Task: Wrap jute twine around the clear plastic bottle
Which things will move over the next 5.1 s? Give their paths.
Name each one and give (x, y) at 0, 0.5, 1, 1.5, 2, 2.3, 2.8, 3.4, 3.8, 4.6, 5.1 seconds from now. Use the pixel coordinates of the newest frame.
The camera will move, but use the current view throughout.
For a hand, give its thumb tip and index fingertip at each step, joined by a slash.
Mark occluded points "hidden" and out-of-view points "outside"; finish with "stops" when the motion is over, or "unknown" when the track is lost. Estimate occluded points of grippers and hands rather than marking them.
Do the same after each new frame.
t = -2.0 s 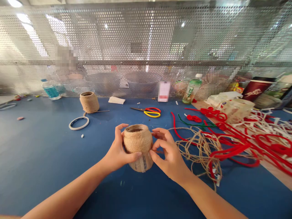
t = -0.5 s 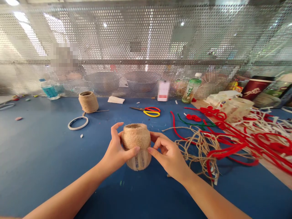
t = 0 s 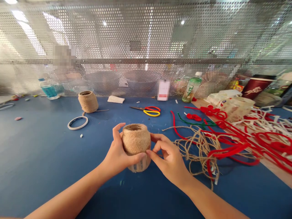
clear plastic bottle half wrapped in twine: (136, 148) (136, 147) (135, 147) (135, 148) (136, 150) (136, 150) (137, 149) (141, 144) (141, 143) (138, 144) (138, 144)
left hand: (143, 152)/(126, 125) (142, 150)/(125, 125) (142, 150)/(126, 127) (141, 150)/(125, 127) (141, 151)/(125, 127) (140, 152)/(125, 127) (140, 151)/(126, 125) (141, 143)/(138, 126) (137, 138)/(130, 124) (141, 147)/(128, 125) (140, 148)/(130, 125)
right hand: (148, 150)/(155, 157) (148, 150)/(151, 154) (150, 149)/(151, 153) (149, 147)/(151, 151) (150, 148)/(153, 152) (149, 148)/(155, 154) (150, 149)/(157, 154) (151, 145)/(157, 151) (151, 145)/(156, 152) (147, 151)/(158, 159) (150, 148)/(157, 160)

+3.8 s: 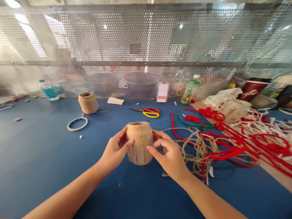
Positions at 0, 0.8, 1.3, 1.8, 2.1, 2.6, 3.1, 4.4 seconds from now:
left hand: (135, 139)/(129, 126) (139, 148)/(127, 126) (139, 149)/(129, 126) (141, 154)/(126, 123) (143, 153)/(122, 122) (140, 151)/(122, 122) (139, 151)/(123, 123) (134, 154)/(122, 118)
right hand: (149, 146)/(155, 153) (146, 152)/(156, 159) (148, 149)/(156, 161) (146, 150)/(153, 160) (146, 150)/(153, 160) (147, 151)/(151, 159) (149, 149)/(150, 157) (145, 150)/(150, 157)

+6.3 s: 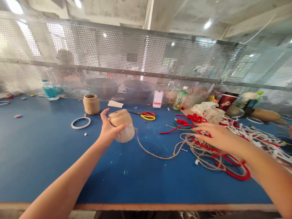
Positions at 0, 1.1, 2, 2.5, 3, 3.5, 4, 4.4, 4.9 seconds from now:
clear plastic bottle half wrapped in twine: (122, 125) (134, 137) (136, 139) (136, 139) (135, 140) (136, 140) stops
loose jute twine: (212, 148) (204, 147) (201, 146) stops
tangled red cord: (226, 152) (217, 149) stops
left hand: (127, 124)/(109, 109) (139, 135)/(128, 121) (141, 139)/(131, 124) (139, 144)/(131, 126) (137, 143)/(129, 128) (137, 143)/(132, 126) (141, 141)/(133, 125) (141, 135)/(136, 127) (145, 144)/(129, 120)
right hand: (194, 134)/(192, 131) (150, 136)/(147, 138) (147, 141)/(150, 147) (147, 142)/(149, 147) (148, 142)/(150, 146) (146, 141)/(151, 145) (144, 144)/(152, 146) (146, 141)/(153, 143) (143, 145)/(151, 148)

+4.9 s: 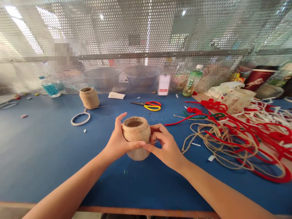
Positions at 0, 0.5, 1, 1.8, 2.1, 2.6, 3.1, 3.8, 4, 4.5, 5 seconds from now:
loose jute twine: (221, 144) (219, 144) (219, 144) (218, 144) (219, 144) (219, 144) (220, 145) (220, 144) (220, 144) (226, 145) (229, 145)
left hand: (145, 143)/(127, 114) (141, 136)/(126, 115) (140, 138)/(129, 116) (143, 143)/(125, 112) (142, 142)/(125, 112) (142, 140)/(127, 115) (141, 140)/(127, 116) (141, 141)/(126, 111) (143, 143)/(126, 112) (144, 143)/(128, 114) (142, 142)/(128, 116)
right hand: (144, 144)/(154, 147) (146, 141)/(149, 145) (146, 141)/(153, 147) (148, 140)/(153, 147) (149, 140)/(153, 148) (150, 139)/(152, 147) (147, 138)/(151, 146) (148, 139)/(152, 147) (147, 141)/(155, 150) stops

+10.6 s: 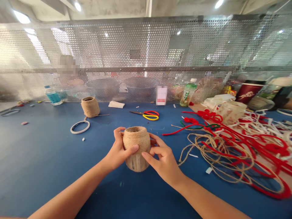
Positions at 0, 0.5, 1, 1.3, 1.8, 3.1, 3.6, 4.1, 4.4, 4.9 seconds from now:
left hand: (137, 144)/(126, 130) (143, 153)/(127, 127) (139, 148)/(126, 127) (138, 149)/(126, 126) (141, 155)/(125, 124) (139, 153)/(125, 124) (139, 148)/(124, 125) (139, 151)/(125, 125) (136, 150)/(125, 126) (136, 151)/(126, 127)

